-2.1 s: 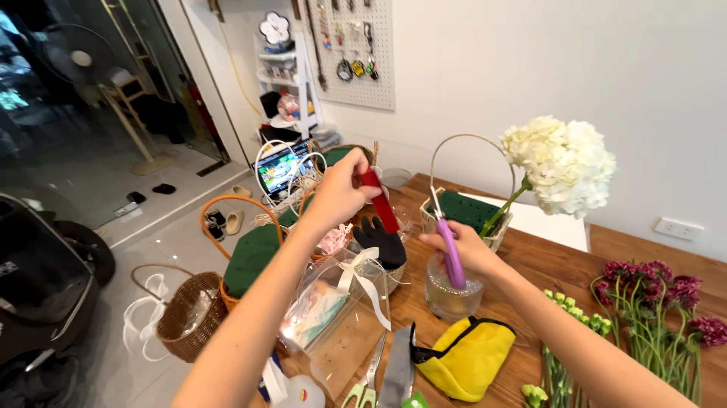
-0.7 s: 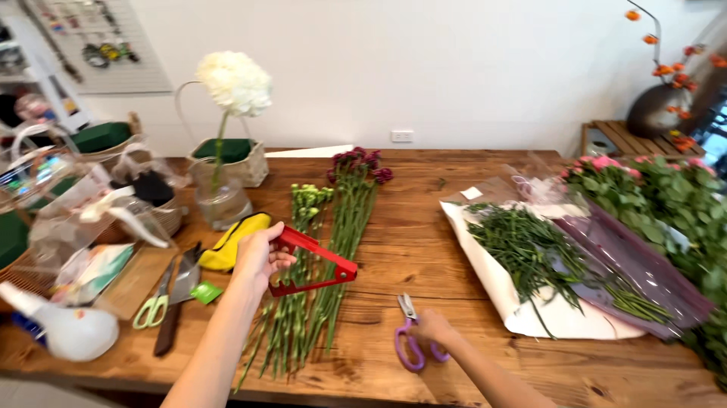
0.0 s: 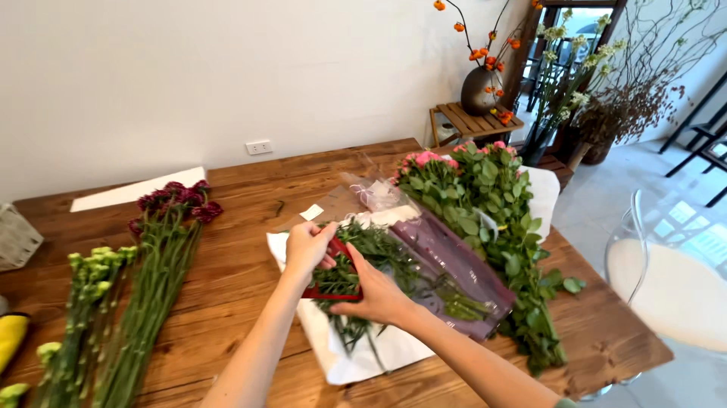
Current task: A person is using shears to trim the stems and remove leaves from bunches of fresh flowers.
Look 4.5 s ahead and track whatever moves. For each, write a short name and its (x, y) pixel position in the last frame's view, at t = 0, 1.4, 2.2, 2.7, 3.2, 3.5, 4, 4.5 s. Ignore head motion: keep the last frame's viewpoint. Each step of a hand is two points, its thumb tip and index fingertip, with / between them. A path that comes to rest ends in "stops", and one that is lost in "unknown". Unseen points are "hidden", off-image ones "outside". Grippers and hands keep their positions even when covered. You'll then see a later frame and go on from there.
red thorn stripper: (338, 270) (159, 297) (311, 233) (398, 300) (402, 295) stops
purple-handled shears: hidden outside (346, 365) (595, 369) (578, 355) (576, 352) (562, 360) (556, 363)
left hand: (334, 224)/(330, 240) (143, 257)/(136, 280) (295, 195)/(291, 205) (403, 262)/(393, 267) (464, 265)/(464, 258) (509, 288)/(511, 280) (480, 297)/(484, 291) (479, 294)/(485, 291)
right hand: (329, 313)/(345, 242) outside (335, 375)/(323, 368) (568, 339)/(572, 373) (543, 330)/(562, 367) (536, 332)/(561, 367) (525, 332)/(550, 377) (520, 336)/(545, 373)

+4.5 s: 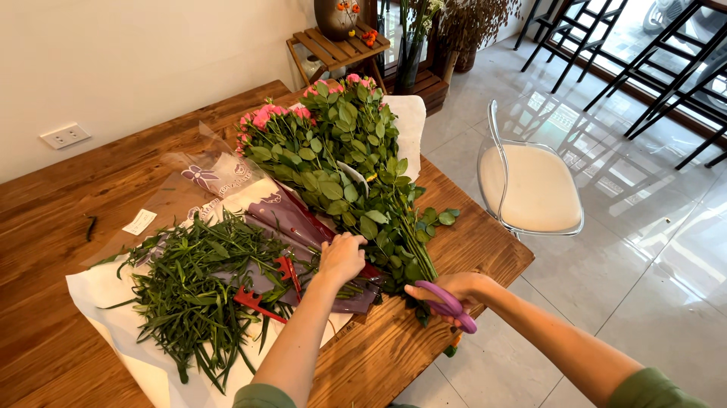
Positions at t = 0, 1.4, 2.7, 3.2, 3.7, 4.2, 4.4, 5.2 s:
purple-handled shears: (438, 304) (451, 305) (483, 300) (486, 293) (487, 282) (482, 271) (475, 269) (485, 288)
left hand: (362, 254)/(368, 247) (355, 242)/(362, 235) (381, 239)/(384, 224) (374, 239)/(378, 230) (372, 237)/(377, 235) (376, 231)/(381, 231) (384, 231)/(389, 231) (390, 232)/(394, 232)
right hand: (403, 290)/(431, 315) (424, 289)/(430, 316) (460, 280)/(468, 316) (460, 264)/(473, 308) (463, 249)/(479, 304) (453, 241)/(470, 297) (447, 240)/(464, 294) (464, 257)/(469, 306)

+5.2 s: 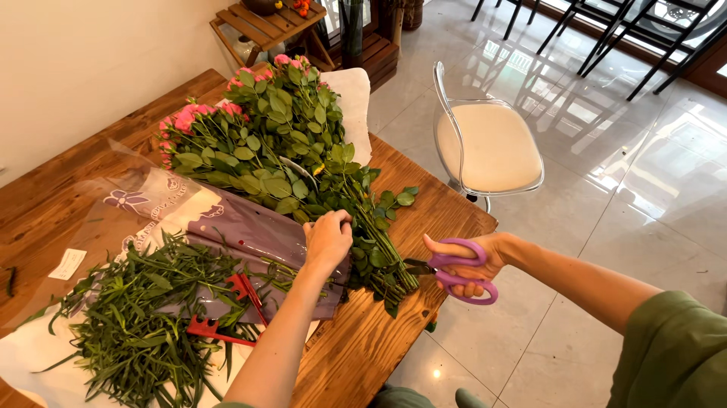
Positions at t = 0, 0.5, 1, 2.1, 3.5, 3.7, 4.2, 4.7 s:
purple-handled shears: (451, 270) (440, 271) (438, 287) (373, 209) (371, 201) (343, 180) (225, 280) (140, 355)
bunch of pink roses: (250, 172) (250, 172) (250, 172) (250, 172) (230, 203) (231, 183) (233, 195) (233, 195)
white paper with leaf trimmings: (142, 331) (142, 331) (142, 331) (142, 331) (142, 331) (142, 331) (184, 320) (212, 288)
left hand: (347, 226)/(353, 225) (346, 229)/(352, 225) (353, 262)/(362, 236) (259, 231)/(267, 224) (242, 239)/(264, 212) (262, 214)/(271, 201) (76, 372)/outside (150, 339)/(146, 332)
right hand: (426, 240)/(438, 290) (414, 235)/(426, 292) (402, 275)/(429, 309) (359, 224)/(364, 209) (366, 201)/(374, 198) (325, 187)/(339, 181) (213, 300)/(220, 283) (117, 380)/(127, 354)

